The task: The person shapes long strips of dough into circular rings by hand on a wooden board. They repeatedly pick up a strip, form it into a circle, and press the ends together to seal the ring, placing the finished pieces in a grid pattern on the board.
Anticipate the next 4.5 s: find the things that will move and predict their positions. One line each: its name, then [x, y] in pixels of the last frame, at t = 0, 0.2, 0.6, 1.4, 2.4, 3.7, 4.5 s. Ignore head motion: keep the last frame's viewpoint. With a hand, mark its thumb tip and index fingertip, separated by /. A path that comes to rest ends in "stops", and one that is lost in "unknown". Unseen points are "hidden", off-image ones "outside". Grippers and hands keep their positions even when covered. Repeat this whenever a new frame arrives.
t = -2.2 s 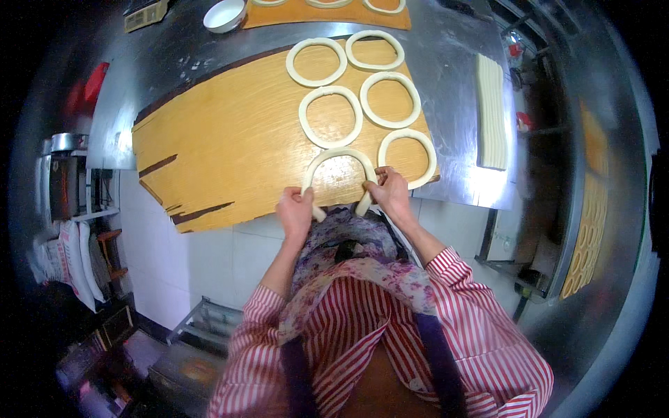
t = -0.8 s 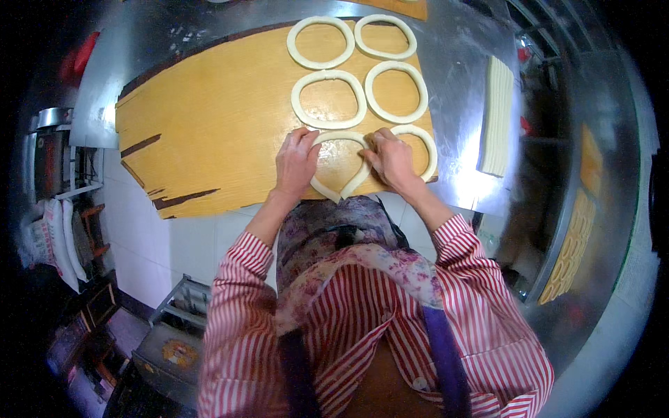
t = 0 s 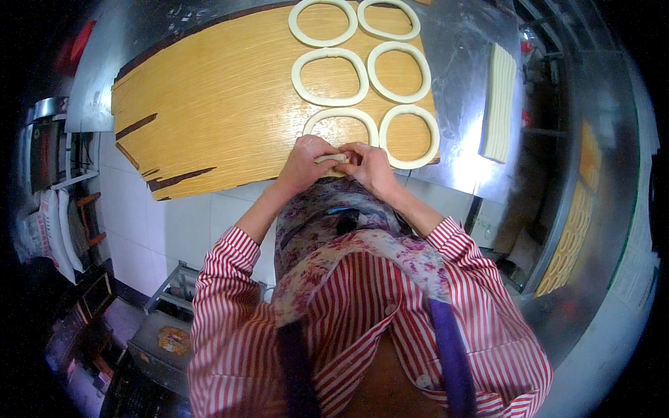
right hand: [338, 169]/[342, 150] [339, 166]/[340, 145] [343, 170]/[339, 146] [357, 166]/[358, 156] [355, 164]/[356, 158] [352, 173]/[350, 160] [353, 165]/[351, 159]

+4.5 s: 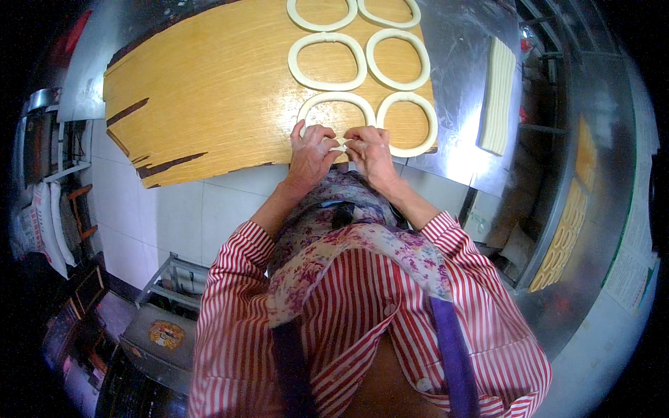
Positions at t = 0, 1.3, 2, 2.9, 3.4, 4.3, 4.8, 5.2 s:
dough strip shaped into a ring: [337, 121] [336, 123] [337, 126] [341, 134] [338, 132] stops
left hand: [338, 153]/[335, 146] [342, 152]/[348, 134] [311, 120]/[298, 103] [337, 115]/[334, 98] [325, 111]/[321, 98] [335, 109]/[335, 89] [343, 94]/[349, 74] [442, 64]/[462, 60]
right hand: [349, 152]/[347, 146] [379, 155]/[372, 138] [361, 114]/[370, 104] [355, 122]/[361, 108] [360, 119]/[365, 104] [356, 156]/[359, 141] [460, 128]/[482, 125] [447, 112]/[471, 110]

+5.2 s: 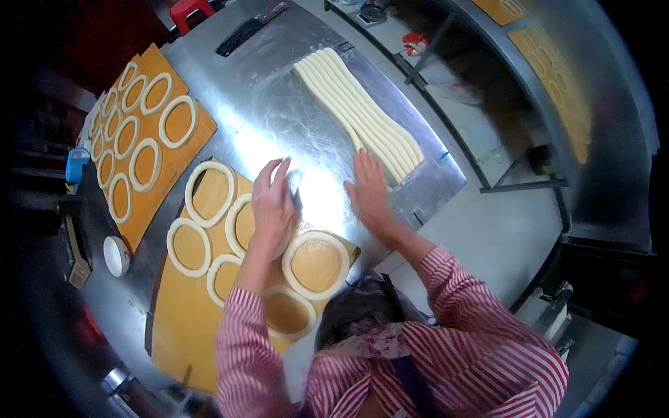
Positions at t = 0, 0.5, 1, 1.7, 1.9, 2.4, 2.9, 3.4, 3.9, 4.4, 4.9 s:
dough strip shaped into a ring: [337, 117] [325, 130] [319, 125] [162, 270] [180, 278] [180, 272] [172, 279] [170, 278] stops
left hand: [284, 184]/[288, 160] [298, 129]/[307, 113] [286, 122]/[284, 116] [162, 291]/[154, 286] [179, 295]/[170, 291] [171, 280]/[167, 283] [191, 307]/[188, 302] [183, 290]/[181, 284] [178, 285]/[179, 278] [188, 284]/[188, 279] [198, 281]/[195, 278]
right hand: [343, 188]/[357, 158] [345, 187]/[348, 159] [363, 182]/[364, 179] [189, 255]/[189, 242] [200, 268]/[193, 253] [184, 256]/[184, 245] [206, 272]/[197, 275] [190, 289]/[186, 277] [182, 285]/[178, 270] [197, 284]/[184, 274] [193, 283]/[189, 276]

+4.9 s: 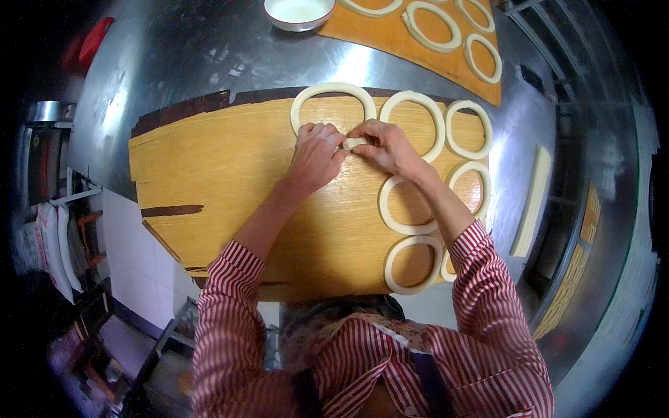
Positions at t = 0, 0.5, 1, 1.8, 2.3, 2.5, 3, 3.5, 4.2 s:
left hand: [346, 152]/[342, 143] [349, 156]/[347, 142] [335, 152]/[333, 144] [343, 149]/[342, 143] [334, 154]/[338, 138] [335, 159]/[337, 148] [339, 154]/[337, 145] [343, 155]/[341, 148] [330, 151]/[345, 124]
right hand: [355, 151]/[353, 138] [359, 147]/[356, 140] [353, 152]/[355, 145] [353, 152]/[351, 144] [344, 153]/[347, 146] [353, 157]/[351, 145] [356, 150]/[358, 143] [354, 155]/[350, 147] [349, 163]/[347, 152]

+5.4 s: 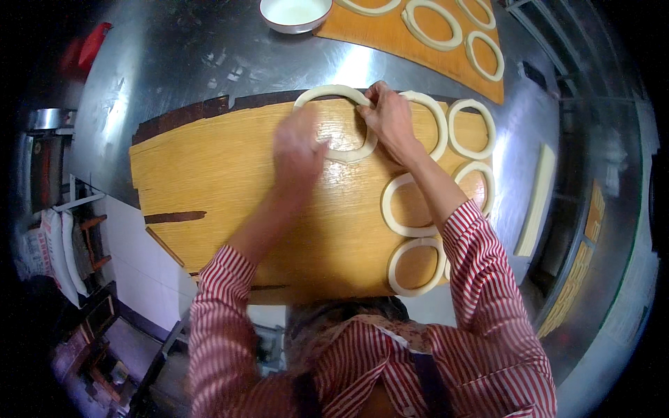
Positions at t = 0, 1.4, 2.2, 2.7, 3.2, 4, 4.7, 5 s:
dough strip shaped into a ring: hidden hidden hidden hidden [534, 193] [528, 195] [524, 192] [518, 203]
left hand: [332, 151]/[323, 119] [325, 98]/[326, 76] [322, 103]/[319, 87] [325, 171]/[329, 156] [321, 164]/[327, 144] [514, 170]/[529, 174] [521, 157]/[523, 154] [507, 175]/[505, 161]
right hand: [359, 110]/[370, 99] [358, 129]/[364, 114] [364, 114]/[371, 100] [354, 174]/[361, 153] [505, 235]/[522, 233] [495, 225]/[511, 216] [504, 232]/[505, 229] [517, 243]/[512, 238]

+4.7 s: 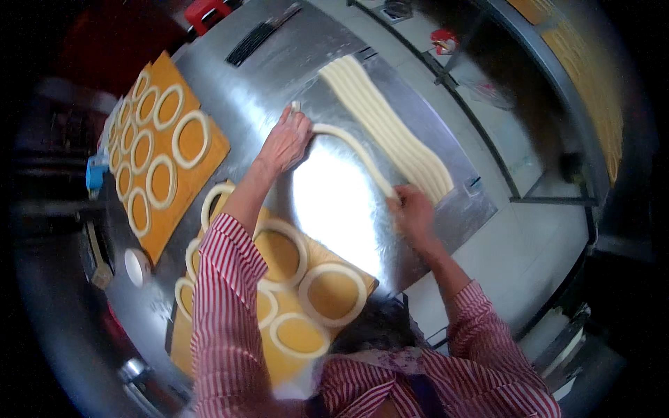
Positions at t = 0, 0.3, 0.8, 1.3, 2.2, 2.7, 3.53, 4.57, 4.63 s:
dough strip shaped into a ring: [356, 145] [296, 220] [214, 325] [241, 322] [238, 323] [238, 320] [237, 322] [231, 322] [232, 320]
left hand: [308, 130]/[310, 122] [241, 236]/[234, 225] [216, 342]/[206, 338] [247, 335]/[235, 330] [232, 327]/[218, 323] [221, 321]/[215, 317] [265, 343]/[261, 337] [241, 331]/[243, 326] [242, 331]/[245, 326]
right hand: [390, 201]/[396, 190] [369, 231]/[373, 222] [247, 319]/[249, 307] [250, 314]/[252, 299] [245, 285]/[253, 275] [239, 299]/[233, 293] [236, 311]/[229, 307] [253, 334]/[251, 326] [257, 333]/[252, 326]

